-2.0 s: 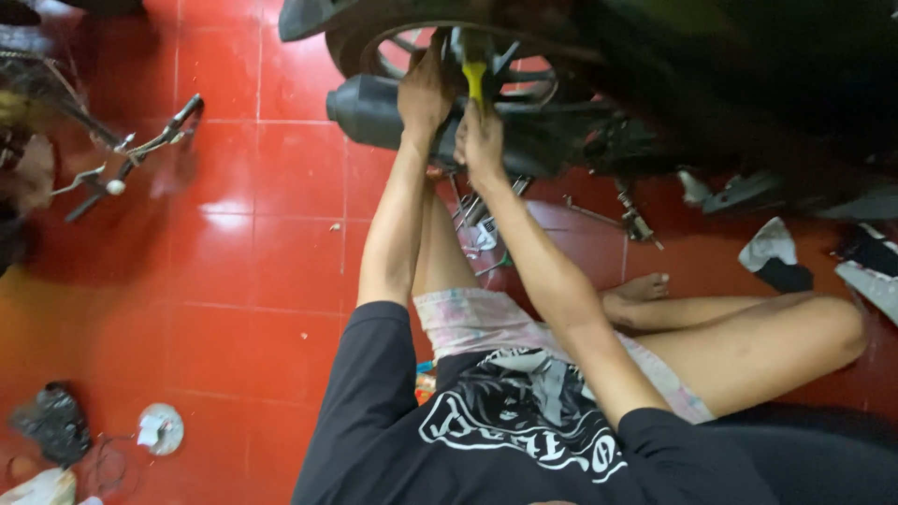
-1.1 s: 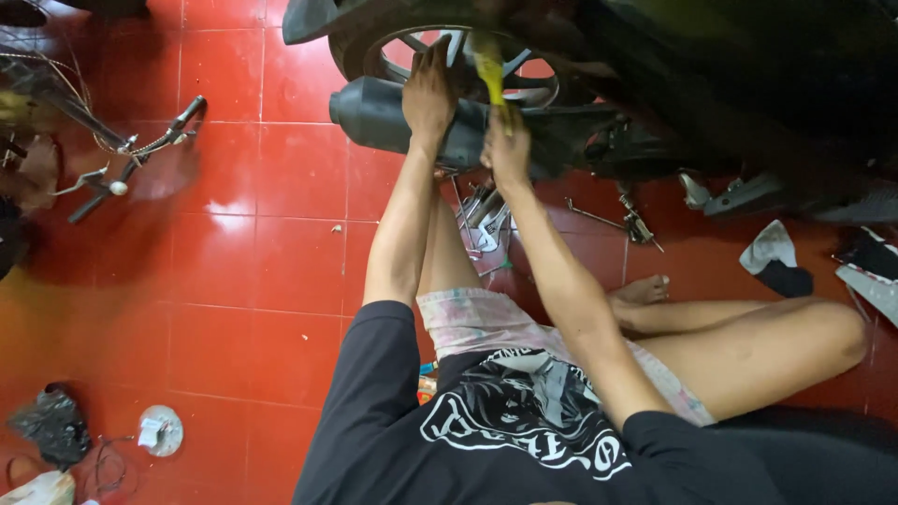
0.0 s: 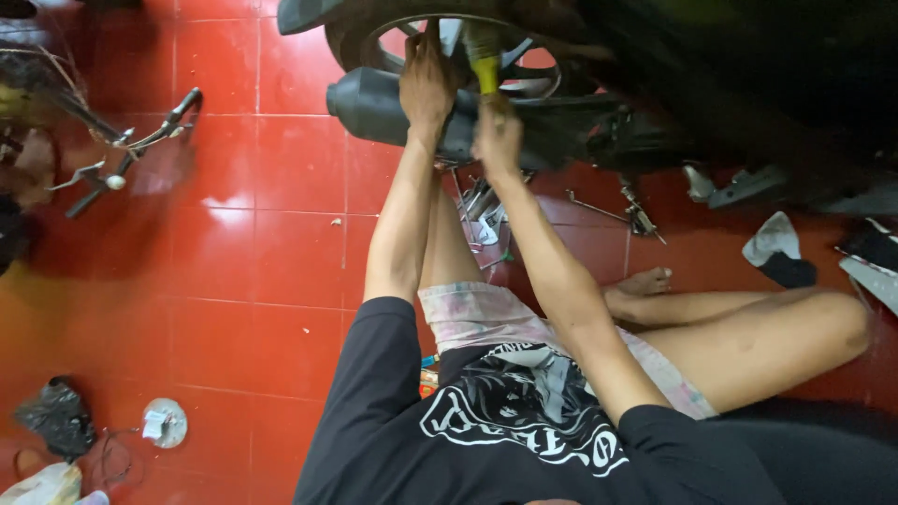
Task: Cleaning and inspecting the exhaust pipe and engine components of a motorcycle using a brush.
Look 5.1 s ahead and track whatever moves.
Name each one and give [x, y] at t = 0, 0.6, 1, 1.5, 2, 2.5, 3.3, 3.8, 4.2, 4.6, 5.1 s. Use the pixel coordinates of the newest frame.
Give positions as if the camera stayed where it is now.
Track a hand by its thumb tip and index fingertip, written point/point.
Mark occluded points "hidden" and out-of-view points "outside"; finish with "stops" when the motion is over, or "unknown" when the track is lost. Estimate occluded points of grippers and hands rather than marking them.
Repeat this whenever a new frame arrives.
yellow-handled paintbrush: [485, 70] [478, 58] [484, 66] [505, 75] [475, 75] [510, 67] [550, 87] [552, 88] [513, 69] [547, 86] [498, 69]
left hand: [455, 70]/[435, 18] [449, 64]/[437, 33] [447, 63]/[426, 29] [427, 54]/[415, 31] [436, 59]/[422, 30] [425, 49]/[409, 31] [430, 45]/[409, 23] [447, 54]/[428, 22] [456, 69]/[454, 31] [422, 44]/[398, 26] [452, 67]/[441, 23]
right hand: [487, 103]/[481, 105] [486, 97]/[484, 104] [487, 99]/[484, 99] [501, 96]/[498, 133] [477, 105]/[470, 125] [512, 95]/[506, 93] [547, 101]/[543, 110] [553, 107]/[544, 116] [509, 95]/[500, 101] [542, 109]/[533, 119] [498, 101]/[493, 102]

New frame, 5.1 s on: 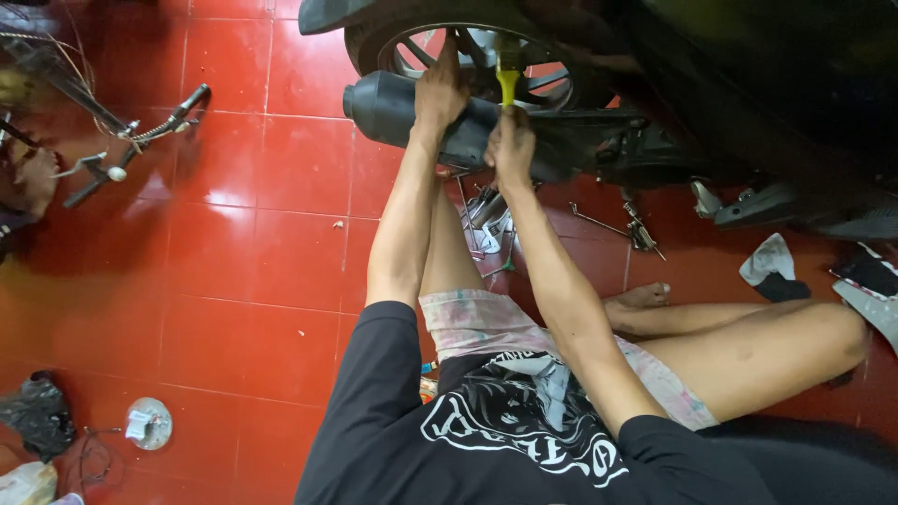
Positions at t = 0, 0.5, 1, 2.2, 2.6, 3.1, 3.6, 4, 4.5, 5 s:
yellow-handled paintbrush: [508, 80] [511, 78] [524, 87] [513, 80] [505, 90] [522, 90] [521, 92] [534, 99] [558, 105] [515, 96]
left hand: [462, 76]/[453, 34] [478, 82]/[481, 48] [476, 90]/[484, 39] [473, 78]/[460, 46] [459, 74]/[453, 42] [476, 80]/[450, 34] [469, 81]/[454, 35] [470, 85]/[455, 35] [466, 78]/[469, 33] [447, 64]/[433, 48]
right hand: [507, 112]/[501, 113] [510, 107]/[496, 129] [518, 108]/[507, 120] [528, 119]/[518, 126] [505, 116]/[497, 144] [523, 118]/[505, 130] [519, 120]/[510, 144] [531, 123]/[521, 153] [557, 127]/[543, 123] [520, 121]/[509, 145]

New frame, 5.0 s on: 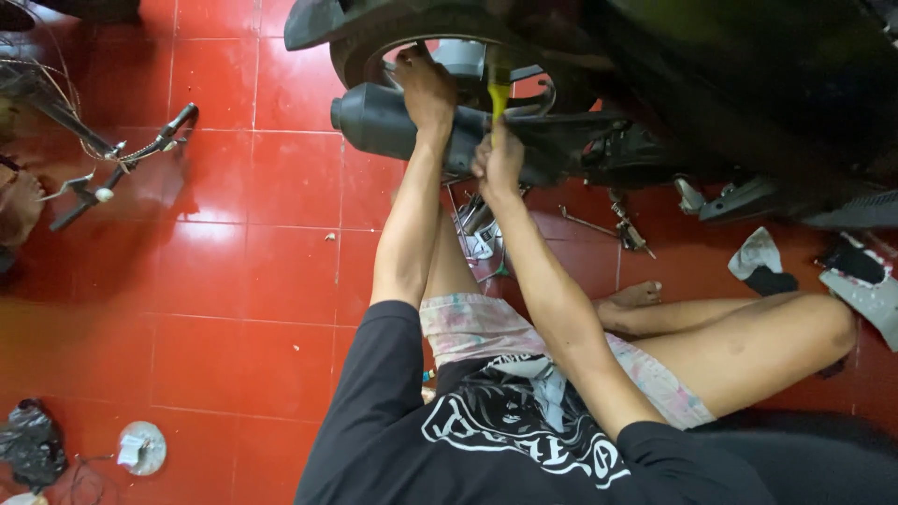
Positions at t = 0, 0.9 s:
left hand: [431, 65]/[416, 49] [455, 84]/[453, 29]

